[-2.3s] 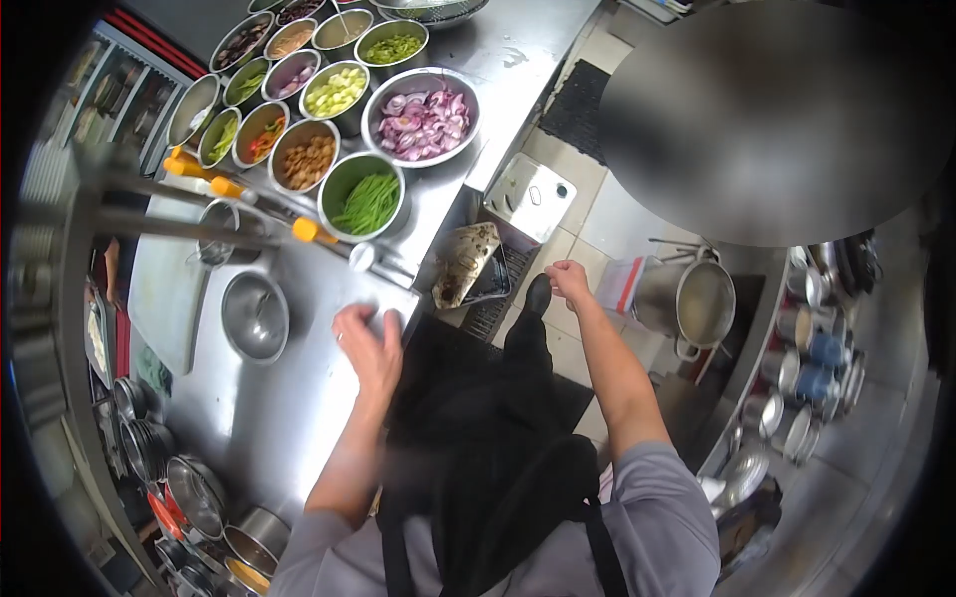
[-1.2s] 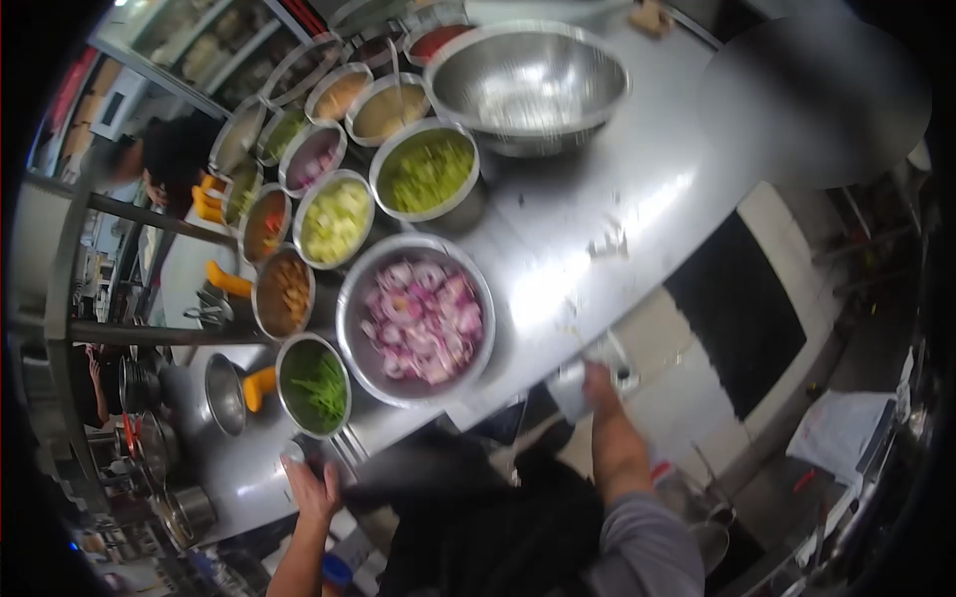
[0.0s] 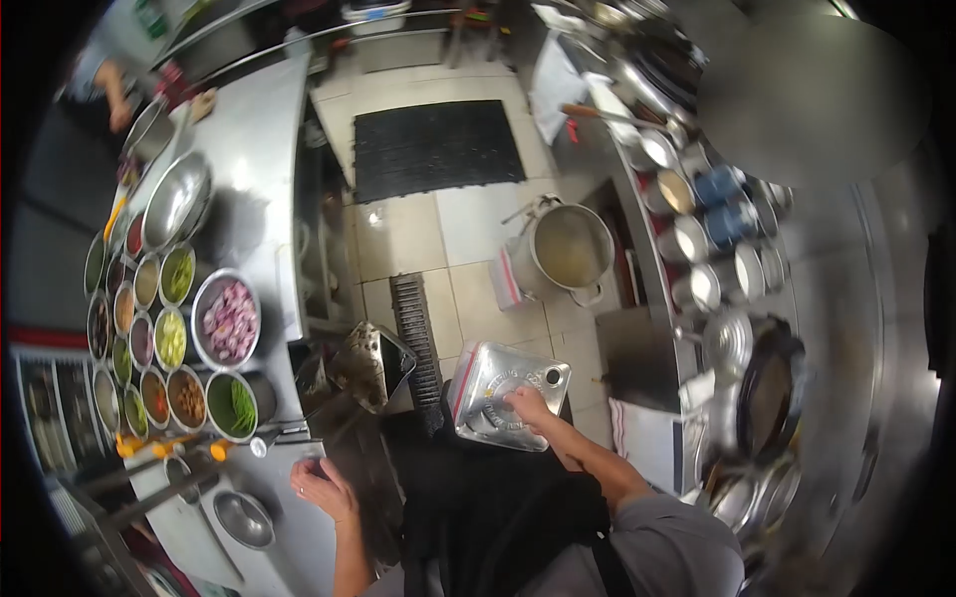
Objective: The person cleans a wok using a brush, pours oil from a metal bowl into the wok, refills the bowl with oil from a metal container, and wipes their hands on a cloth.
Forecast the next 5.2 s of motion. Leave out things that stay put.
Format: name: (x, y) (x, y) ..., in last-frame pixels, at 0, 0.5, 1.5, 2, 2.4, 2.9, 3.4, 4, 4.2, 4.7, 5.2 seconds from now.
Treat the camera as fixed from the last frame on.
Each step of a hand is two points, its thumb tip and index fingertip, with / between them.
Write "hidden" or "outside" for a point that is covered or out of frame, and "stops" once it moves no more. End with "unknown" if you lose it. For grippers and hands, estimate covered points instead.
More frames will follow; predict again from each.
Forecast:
large red and white oil tin: (505, 396) (583, 452) (666, 555) (725, 571) (727, 565) (723, 555) (720, 554) (711, 546) (712, 546) stops
left hand: (326, 461)/(311, 462) (499, 425)/(492, 426) (597, 478)/(592, 492) (677, 526)/(664, 532) (684, 551)/(661, 543) (679, 541)/(657, 538) (677, 539)/(655, 533) (669, 523)/(649, 515) (678, 522)/(657, 516) (678, 512)/(658, 508) (686, 508)/(666, 511)
right hand: (507, 397)/(509, 404) (566, 458)/(564, 465) (707, 568)/(691, 573) (761, 579)/(748, 581) (773, 568)/(759, 570) (772, 563)/(759, 566) (769, 562)/(755, 563) (767, 554)/(752, 556) (766, 550)/(750, 553) (765, 545)/(748, 548) (768, 540)/(748, 543)

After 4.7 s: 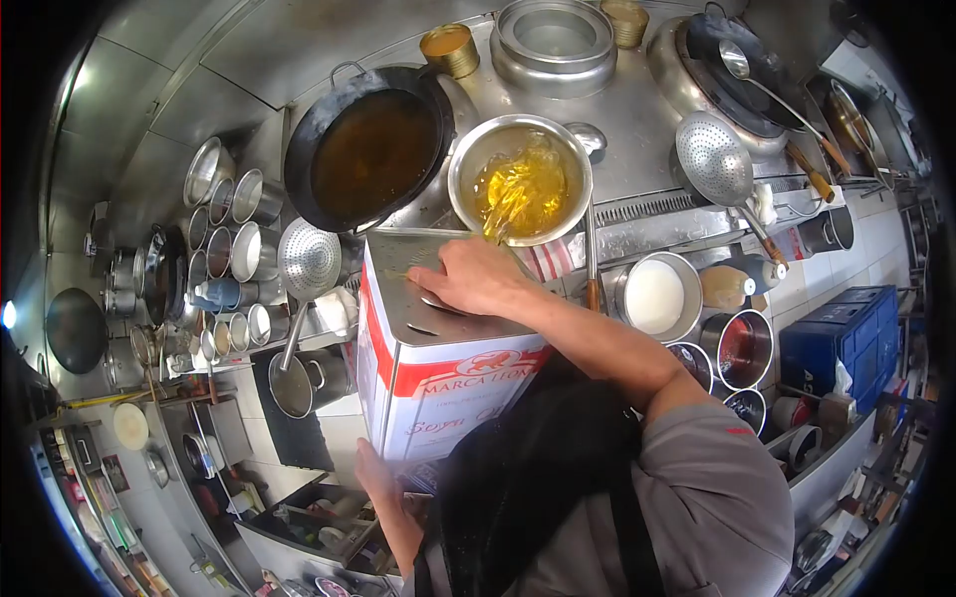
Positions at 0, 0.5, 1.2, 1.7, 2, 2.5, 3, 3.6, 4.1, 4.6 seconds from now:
large red and white oil tin: (453, 343) (448, 339) (443, 334) (438, 327) (438, 324) (436, 321) (437, 328) (445, 329) (452, 324) (453, 321)
left hand: (359, 442)/(377, 437) (349, 439)/(368, 442) (342, 437)/(360, 444) (335, 431)/(353, 441) (332, 427)/(351, 433) (331, 429)/(350, 438) (332, 436)/(352, 445) (345, 440)/(364, 450) (364, 435)/(383, 436) (352, 434)/(372, 438)
right hand: (418, 275)/(456, 278) (419, 258)/(453, 272) (419, 244)/(453, 266) (420, 230)/(453, 259) (422, 223)/(454, 254) (424, 221)/(451, 250) (424, 226)/(454, 255) (423, 232)/(455, 258) (414, 237)/(455, 261) (429, 227)/(465, 252)

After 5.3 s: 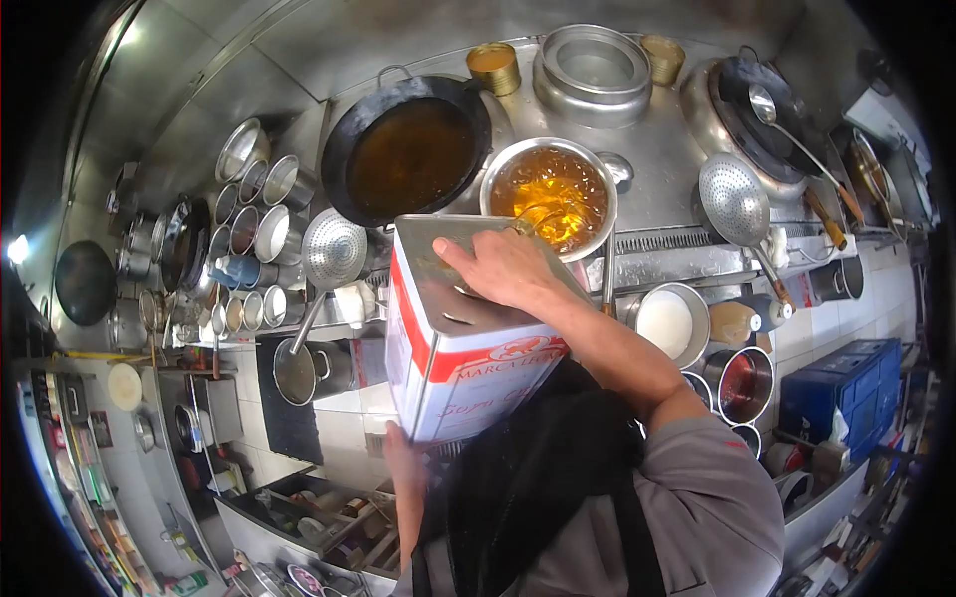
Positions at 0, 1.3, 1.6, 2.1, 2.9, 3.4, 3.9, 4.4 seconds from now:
large red and white oil tin: (475, 321) (372, 453) (325, 466) (332, 452) (364, 445) (357, 463) stops
left hand: (390, 421)/(408, 423) (369, 528)/(388, 517) (338, 535)/(351, 522) (348, 575)/(350, 578) (353, 569)/(357, 575) (352, 570)/(356, 575) (335, 570)/(341, 576) (326, 519)/(320, 518)
right hand: (441, 247)/(486, 271) (276, 523)/(299, 520) (249, 531)/(263, 529) (301, 489)/(307, 482) (341, 489)/(347, 484) (331, 499)/(333, 496) (299, 461)/(304, 454) (380, 412)/(371, 407)

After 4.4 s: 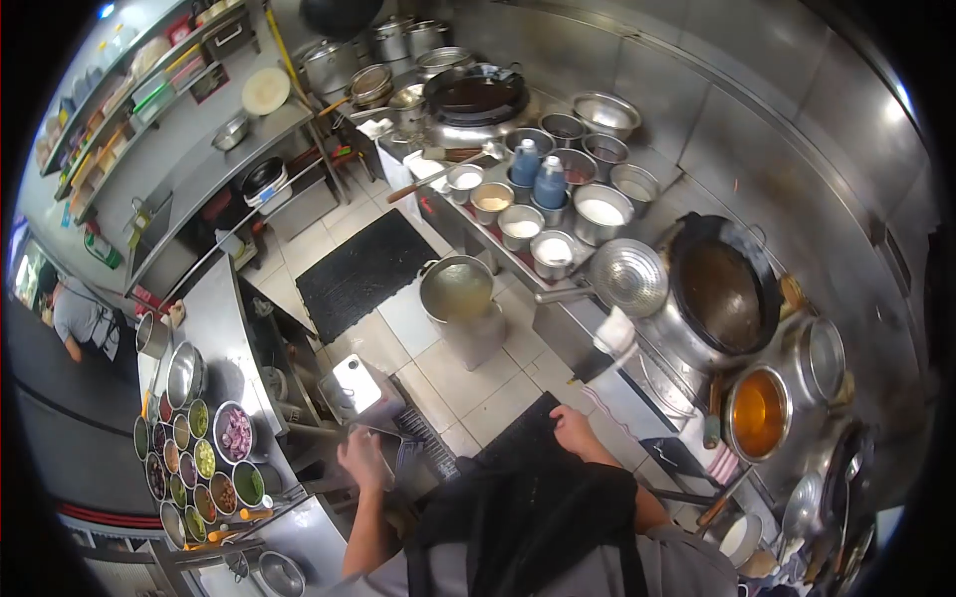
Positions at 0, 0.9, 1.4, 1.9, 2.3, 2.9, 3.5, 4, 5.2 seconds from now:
round steel bowl: (759, 413) (759, 413) (759, 413) (759, 413) (759, 413) (760, 411) (757, 411) (774, 413) (725, 184)
left hand: (374, 440)/(367, 431) (662, 387)/(663, 381) (685, 376)/(687, 371) (710, 387)/(711, 383) (730, 395)/(731, 384) (740, 399)/(737, 390) (736, 415)/(732, 406) (755, 402)/(755, 394) (700, 153)/(697, 152)
right hand: (559, 425)/(553, 414) (735, 486)/(734, 488) (735, 475)/(738, 475) (750, 474)/(751, 474) (745, 474)/(745, 477) (769, 454)/(773, 449) (784, 438)/(784, 432) (798, 446)/(799, 440) (768, 204)/(767, 200)

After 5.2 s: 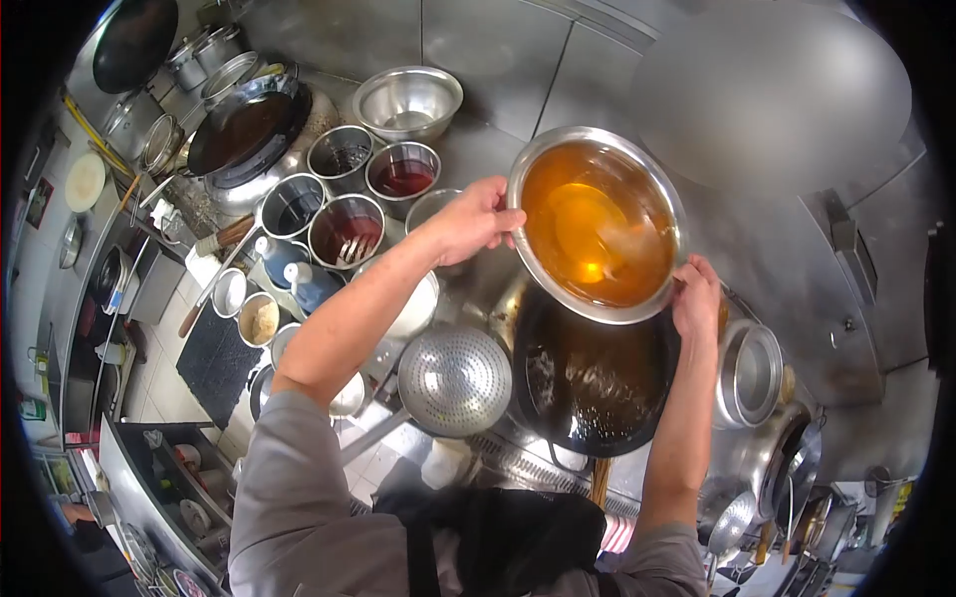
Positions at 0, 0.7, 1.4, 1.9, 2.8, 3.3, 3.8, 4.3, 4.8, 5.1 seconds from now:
round steel bowl: (596, 224) (512, 150) (505, 148) stops
left hand: (527, 215)/(522, 210) (456, 147)/(452, 145) (454, 144)/(451, 142) (455, 139)/(453, 138) (531, 137)/(512, 100) (534, 485)/(528, 449) (427, 521)/(423, 506) (461, 489)/(451, 475) (474, 529)/(482, 522) (487, 537)/(496, 536)
right hand: (679, 269)/(679, 258) (573, 170)/(580, 166) (559, 165)/(561, 160) (560, 162)/(561, 159) (829, 341)/(823, 344) (695, 559)/(684, 558) (621, 566)/(624, 562) (594, 585)/(598, 582) (479, 541)/(481, 532) (490, 538)/(480, 536)

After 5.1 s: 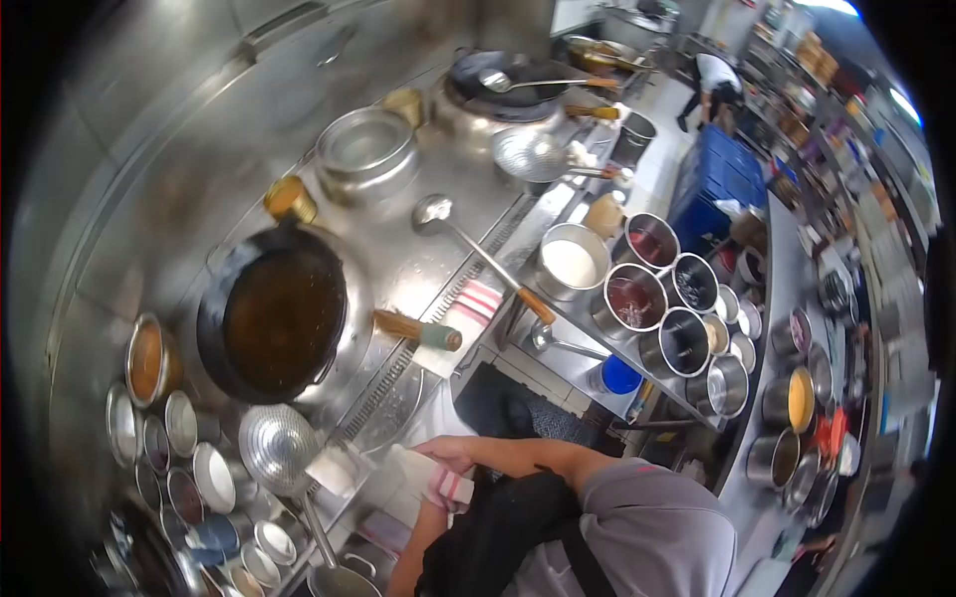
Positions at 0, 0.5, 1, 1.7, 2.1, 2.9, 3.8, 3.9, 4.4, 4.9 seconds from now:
white cloth with red stripes: (433, 470) (454, 453) (451, 449) (429, 428) (457, 428) (464, 451) (430, 463) (432, 465) (424, 442) (452, 452)
left hand: (433, 450)/(436, 440) (444, 436)/(464, 430) (447, 436)/(478, 431) (427, 404)/(441, 398) (446, 419)/(459, 418) (457, 427)/(471, 424) (446, 458)/(449, 450) (454, 460)/(455, 453) (440, 452)/(442, 443) (477, 454)/(487, 445)
right hand: (420, 452)/(422, 459) (427, 464)/(431, 436) (443, 443)/(437, 414) (431, 432)/(447, 404) (476, 456)/(480, 434) (444, 427)/(444, 410) (418, 445)/(411, 458) (418, 450)/(411, 462) (432, 429)/(429, 441) (478, 451)/(487, 458)

